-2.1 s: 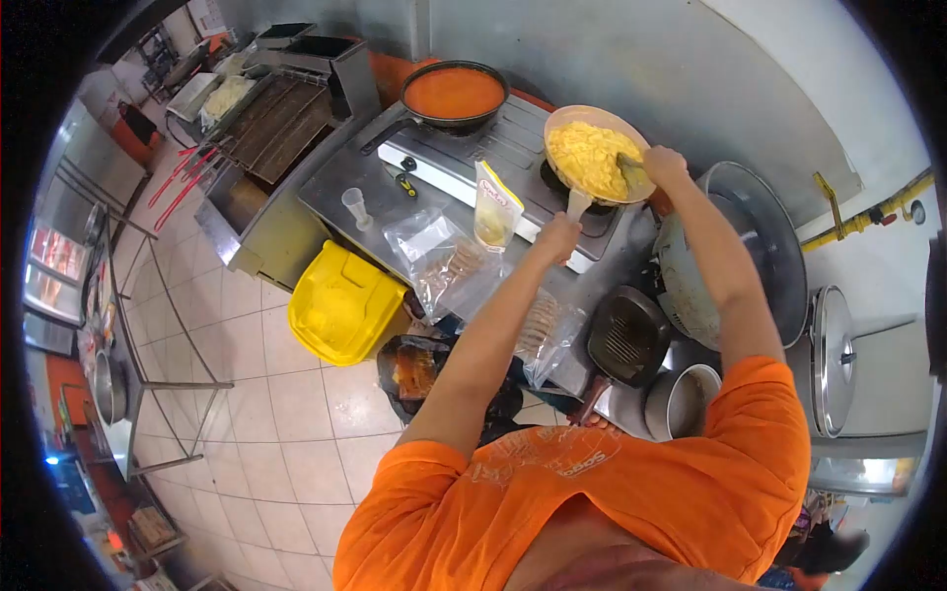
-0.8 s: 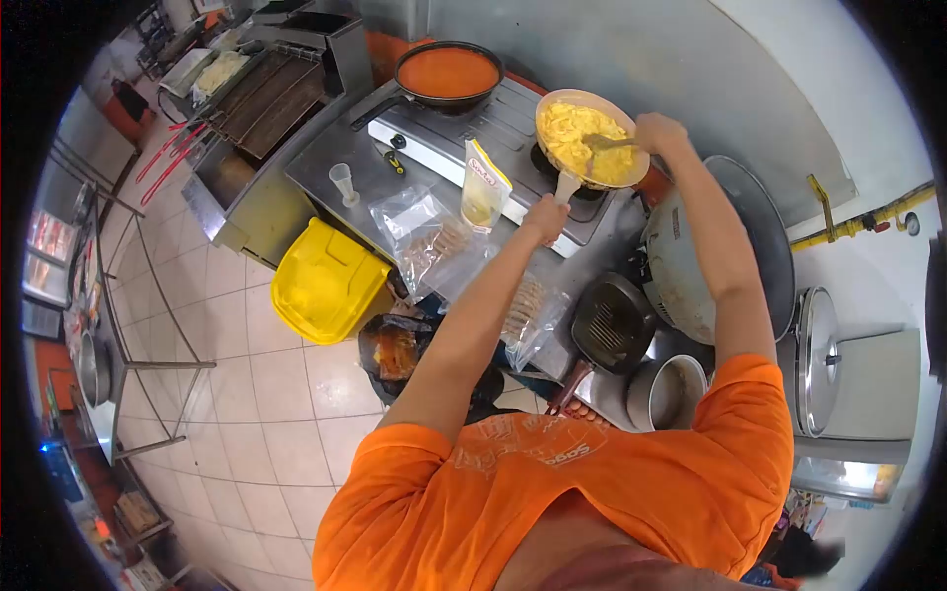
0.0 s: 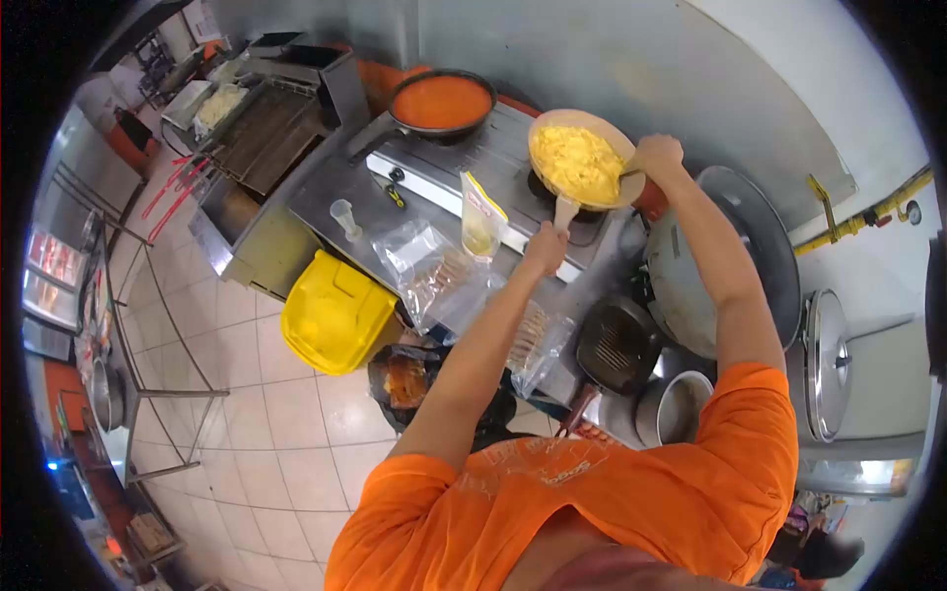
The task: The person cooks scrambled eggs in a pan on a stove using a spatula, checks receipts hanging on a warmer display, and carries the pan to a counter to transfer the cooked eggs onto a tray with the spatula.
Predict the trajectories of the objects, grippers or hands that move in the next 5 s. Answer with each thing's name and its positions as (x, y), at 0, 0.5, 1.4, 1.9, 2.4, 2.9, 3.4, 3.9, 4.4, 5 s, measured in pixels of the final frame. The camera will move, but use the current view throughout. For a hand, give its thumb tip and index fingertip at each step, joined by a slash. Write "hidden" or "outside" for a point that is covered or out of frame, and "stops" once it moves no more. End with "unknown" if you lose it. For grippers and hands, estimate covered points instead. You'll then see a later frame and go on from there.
beige frying pan with scrambled eggs: (586, 158) (592, 157) (592, 158) (592, 156) (600, 157) stops
spatula: (630, 173) (589, 132) (603, 183) (631, 174) (591, 140) (612, 182) (620, 184) (617, 164) (619, 166) (623, 185)
right hand: (645, 148)/(648, 148) (624, 129)/(623, 130) (621, 179)/(621, 174) (645, 170)/(648, 161) (619, 150)/(617, 143) (649, 181)/(650, 179) (649, 176)/(649, 177) (653, 164)/(648, 159) (639, 161)/(641, 160) (648, 166)/(649, 163)

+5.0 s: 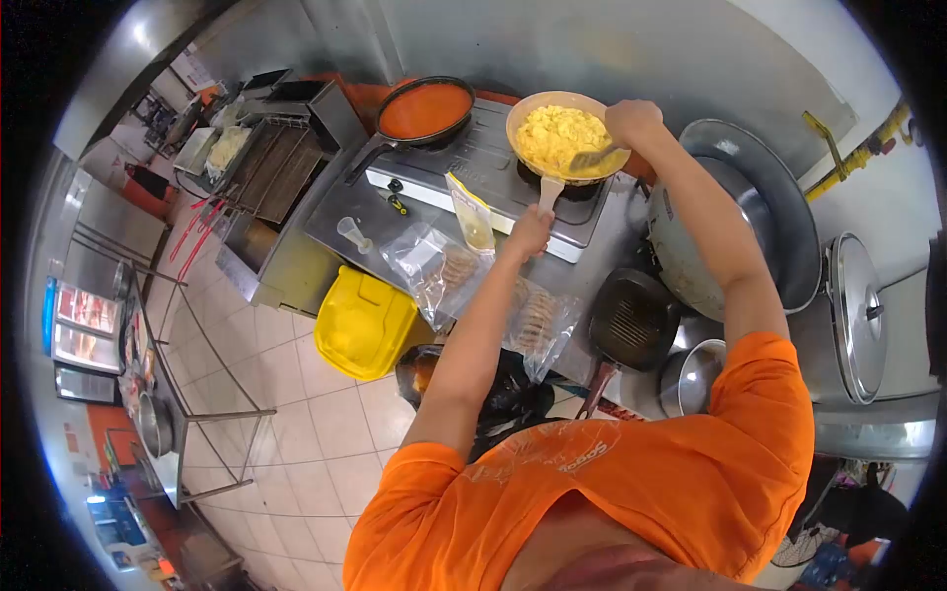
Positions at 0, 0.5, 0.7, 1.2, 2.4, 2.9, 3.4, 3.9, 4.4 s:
beige frying pan with scrambled eggs: (567, 137) (570, 137) (570, 136) (575, 140) (705, 455) hidden hidden hidden hidden
spatula: (596, 155) (605, 123) (592, 106) (568, 155) hidden hidden hidden hidden hidden
left hand: (551, 208)/(547, 214) (551, 209)/(542, 205) (550, 211)/(538, 204) (552, 209)/(537, 201) (633, 551)/(647, 545) (591, 523)/(585, 517) (716, 565)/(714, 560) (769, 580)/(764, 580) outside
right hand: (617, 130)/(619, 128) (622, 113)/(624, 114) (606, 101)/(607, 100) (592, 138)/(593, 137) outside outside outside outside outside

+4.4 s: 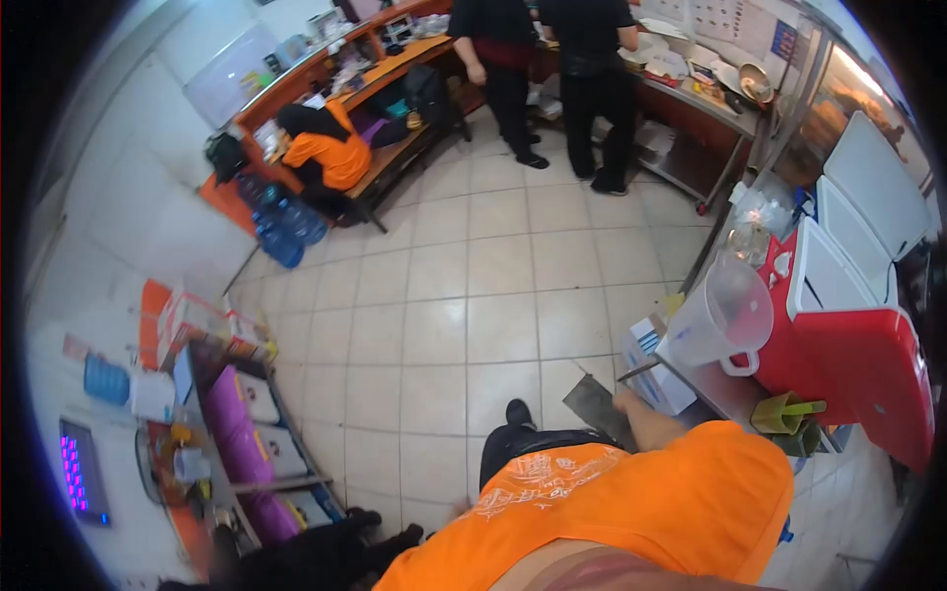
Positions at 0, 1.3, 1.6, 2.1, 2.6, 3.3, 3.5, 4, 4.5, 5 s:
left hand: (467, 477)/(469, 481) (467, 178)/(467, 184) (510, 174)/(509, 180) (566, 119)/(562, 125) (513, 172)/(515, 175) (561, 127)/(561, 130) (554, 161)/(552, 164) (592, 137)/(590, 143) (584, 151)/(583, 156) (662, 132)/(659, 134)
right hand: (608, 398)/(614, 395) (780, 62)/(783, 61) (698, 165)/(705, 172) (739, 103)/(748, 105) (708, 140)/(711, 145) (662, 156)/(660, 159) (661, 153)/(658, 152) (781, 92)/(782, 88) (808, 78)/(827, 81) (816, 94)/(828, 87)

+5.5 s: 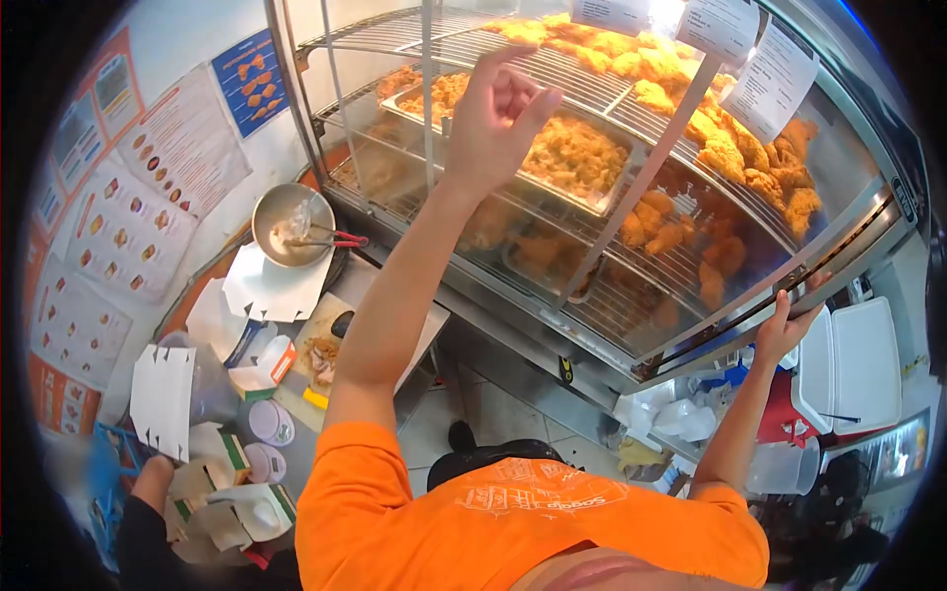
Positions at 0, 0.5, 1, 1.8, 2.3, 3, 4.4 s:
white printed receipt: (610, 13) (610, 13) (621, 17) (615, 27) (620, 38) (624, 40) outside
left hand: (558, 92)/(534, 50) (598, 61)/(583, 42) (600, 61)/(592, 55) (594, 56)/(589, 51) (596, 53)/(592, 53) (596, 51)/(591, 51) outside

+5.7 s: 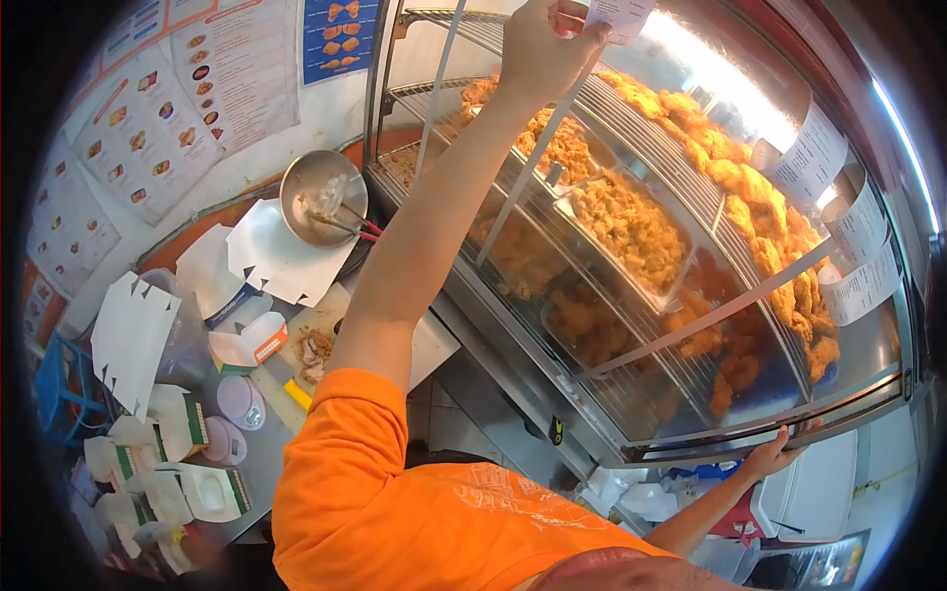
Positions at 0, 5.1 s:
left hand: (610, 25)/outside (683, 33)/(671, 6)

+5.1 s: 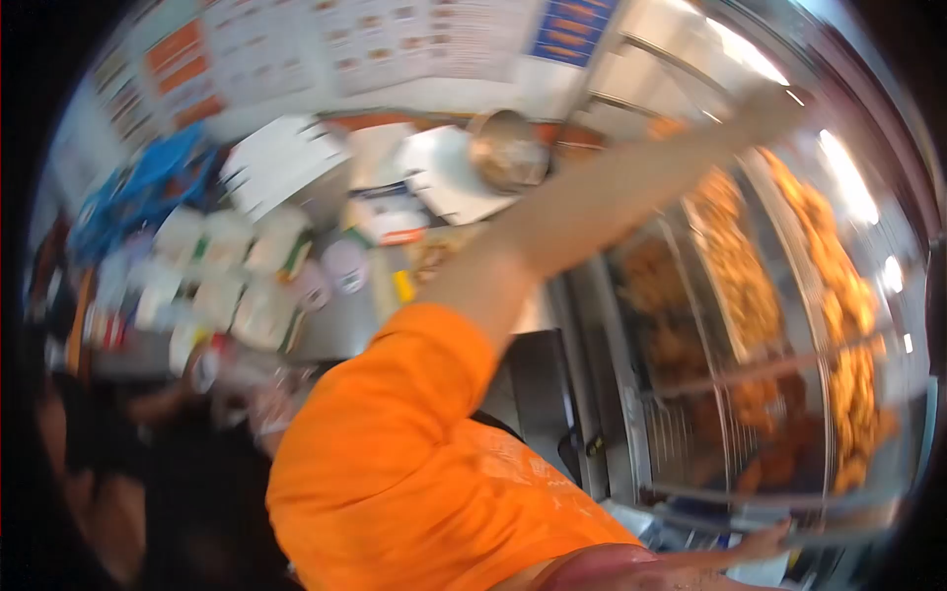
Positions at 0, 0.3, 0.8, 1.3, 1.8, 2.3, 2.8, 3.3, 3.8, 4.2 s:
curled white receipt with black header: hidden (812, 136) (743, 236) (680, 304) (686, 299) (723, 343) (833, 168) (838, 161) (837, 164) hidden
left hand: (817, 120)/(815, 100) (808, 136)/(814, 100) (781, 159)/(774, 114) (687, 293)/(684, 268) (683, 324)/(688, 293) (716, 335)/(736, 295) (843, 142)/(852, 134) (848, 129)/(860, 127) (867, 159)/(865, 126) (869, 186)/(866, 126)
right hand: (796, 515)/(812, 522) (794, 520)/(821, 523) (794, 516)/(819, 523) (789, 520)/(818, 526) (720, 426)/(747, 419) (719, 372)/(753, 347) (678, 421)/(697, 396) (589, 484)/(598, 474) (601, 480)/(609, 471) (558, 531)/(559, 530)

